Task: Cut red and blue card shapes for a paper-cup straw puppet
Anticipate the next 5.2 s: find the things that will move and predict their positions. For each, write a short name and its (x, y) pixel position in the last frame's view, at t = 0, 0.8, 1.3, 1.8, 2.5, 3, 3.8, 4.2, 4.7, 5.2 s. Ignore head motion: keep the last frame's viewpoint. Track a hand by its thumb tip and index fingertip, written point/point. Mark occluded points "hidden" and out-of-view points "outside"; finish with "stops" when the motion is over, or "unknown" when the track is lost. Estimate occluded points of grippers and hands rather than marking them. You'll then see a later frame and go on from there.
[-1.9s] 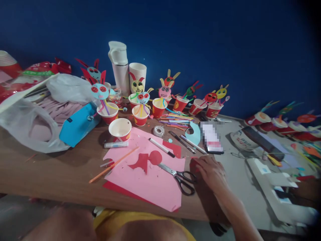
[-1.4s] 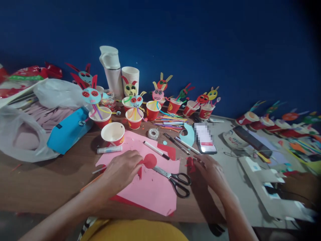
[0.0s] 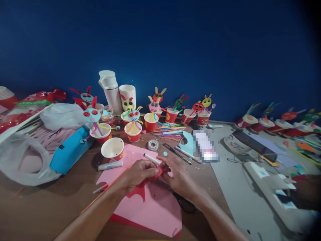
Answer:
red card circle: (158, 172) (150, 173) hidden hidden (152, 176) stops
large red card offcut: (139, 191) (139, 191) (133, 189) (134, 190) (194, 180) hidden hidden (199, 183) stops
left hand: (159, 170)/(157, 175) (133, 165)/(132, 169) (128, 187)/(130, 193) (128, 189)/(129, 196) (151, 164)/(153, 171) (160, 153)/(162, 156) (169, 142)/(170, 145) (162, 137)/(164, 141) (172, 141)/(174, 142) (188, 147)/(185, 145)
right hand: (164, 173)/(157, 158) (155, 179)/(154, 184) (140, 184)/(139, 180) (144, 188)/(144, 188) (189, 163)/(186, 160) (166, 153)/(163, 153) (167, 152)/(165, 151) (170, 152)/(166, 152) (175, 157)/(172, 158) (177, 165)/(174, 166)

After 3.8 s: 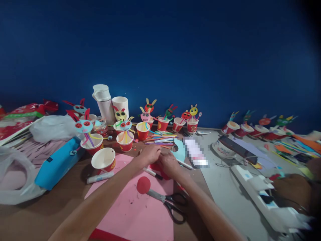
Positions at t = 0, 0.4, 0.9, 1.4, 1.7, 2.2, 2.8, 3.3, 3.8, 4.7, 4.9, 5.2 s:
light blue card piece: (180, 150) (180, 150) (180, 150) (181, 150) (181, 147) (145, 150) (142, 150) (138, 151) stops
small light blue card circle: hidden hidden hidden hidden hidden (157, 177) (144, 163) (146, 162) (144, 164) stops
left hand: (160, 150)/(161, 153) (153, 146)/(155, 149) (163, 149)/(165, 150) (179, 154)/(176, 152) (176, 150)/(177, 152) (141, 161)/(139, 164) (139, 161)/(137, 164) (138, 160)/(140, 163) (142, 161)/(142, 167) (141, 161)/(139, 167) stops
right hand: (159, 161)/(156, 159) (161, 160)/(158, 161) (166, 165)/(163, 166) (167, 173)/(165, 174) (167, 174)/(164, 176) (160, 177)/(160, 177) (148, 162)/(148, 160) (148, 159)/(150, 160) (148, 162)/(151, 153) (148, 160)/(148, 167) stops

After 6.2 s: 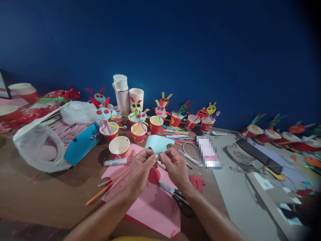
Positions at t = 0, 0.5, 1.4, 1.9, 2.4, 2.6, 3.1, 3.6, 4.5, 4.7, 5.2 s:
black-handled scissors: (176, 193) (176, 193) (176, 194) (189, 204) (194, 186) (177, 173) (173, 152) (171, 145) stops
light blue card piece: (159, 144) (157, 144) (152, 141) (152, 141) (152, 136) (158, 132) (168, 120) (162, 117) stops
small light blue card circle: (157, 157) (155, 157) (150, 154) (150, 152) (153, 148) (157, 144) (167, 132) (164, 129) stops
left hand: (158, 155)/(157, 158) (157, 155)/(156, 161) (149, 151)/(149, 157) (150, 149)/(148, 154) (153, 146)/(151, 151) (158, 141)/(157, 146) (168, 130)/(166, 134) (165, 126)/(162, 131) stops
right hand: (161, 153)/(163, 160) (160, 156)/(161, 161) (191, 207)/(181, 190) (205, 216)/(193, 211) (203, 212)/(191, 186) (181, 191)/(173, 167) (172, 166)/(169, 149) (170, 161)/(166, 144) (167, 159)/(165, 144) (168, 158)/(165, 145) (172, 161)/(165, 147)

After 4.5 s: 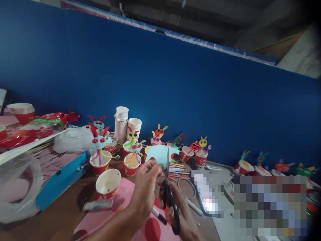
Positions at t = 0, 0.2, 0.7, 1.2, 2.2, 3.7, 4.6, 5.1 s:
black-handled scissors: (167, 185) (167, 186) (167, 189) (167, 190) (168, 189) (165, 190) (165, 192) (166, 190)
light blue card piece: (160, 155) (160, 155) (161, 155) (161, 155) (161, 153) (160, 155) (161, 160) (165, 166)
small light blue card circle: (162, 167) (162, 168) (162, 168) (161, 169) (162, 170) (158, 172) (154, 173) (155, 172)
left hand: (163, 164)/(160, 169) (164, 165)/(159, 171) (162, 166)/(160, 170) (161, 166)/(157, 171) (161, 167)/(158, 173) (160, 169)/(158, 172) (153, 173)/(153, 175) (152, 174)/(155, 176)
right hand: (164, 205)/(161, 184) (165, 205)/(161, 185) (169, 209)/(161, 187) (167, 211)/(161, 189) (166, 208)/(162, 186) (165, 216)/(160, 192) (166, 219)/(160, 197) (173, 217)/(162, 196)

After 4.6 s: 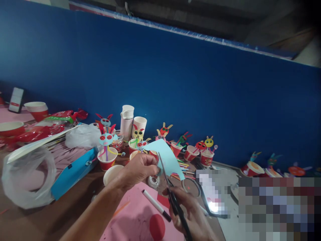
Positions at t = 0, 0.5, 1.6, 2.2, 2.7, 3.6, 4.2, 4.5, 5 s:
black-handled scissors: (170, 189) (171, 187) (172, 190) (175, 193) (216, 172) (201, 178) (197, 180) (208, 180) (215, 180)
light blue card piece: (167, 157) (170, 163) (171, 167) (171, 167) (170, 158) (176, 166) (170, 163) (178, 162) (182, 160)
left hand: (158, 170)/(158, 172) (158, 171)/(160, 172) (158, 173)/(159, 174) (159, 172)/(160, 174) (165, 166)/(160, 168) (173, 181)/(170, 185) (176, 185)/(172, 192) (184, 182)/(185, 183) (196, 181)/(192, 180)
right hand: (171, 215)/(165, 194) (178, 214)/(167, 193) (181, 214)/(168, 196) (181, 214)/(170, 194) (199, 184)/(197, 177) (185, 185)/(191, 176) (185, 186)/(189, 175) (190, 183)/(198, 174) (196, 180)/(203, 173)

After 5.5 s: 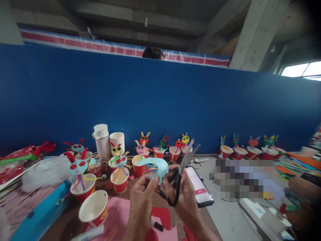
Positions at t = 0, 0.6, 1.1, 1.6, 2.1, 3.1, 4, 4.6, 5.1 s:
black-handled scissors: (179, 172) (156, 198) (157, 198) (156, 199) (154, 196) (155, 195) (156, 198) (158, 199) (158, 200)
light blue card piece: (156, 164) (135, 163) (134, 147) (148, 169) (153, 169) (154, 176) (153, 180) stops
small light blue card circle: hidden hidden (132, 166) (135, 173) (139, 175) (140, 177) (138, 179) stops
left hand: (158, 177)/(159, 177) (130, 166)/(129, 172) (131, 167)/(130, 171) (139, 171)/(137, 175) (141, 173)/(140, 179) (143, 176)/(145, 177) (142, 181)/(141, 185) (141, 183)/(143, 184) (142, 183)/(143, 187)
right hand: (165, 181)/(170, 170) (163, 217)/(155, 201) (160, 218)/(153, 204) (158, 216)/(151, 206) (154, 215)/(149, 204) (155, 219)/(151, 204) (156, 221)/(151, 207) (160, 222)/(153, 207) (159, 222)/(154, 210)

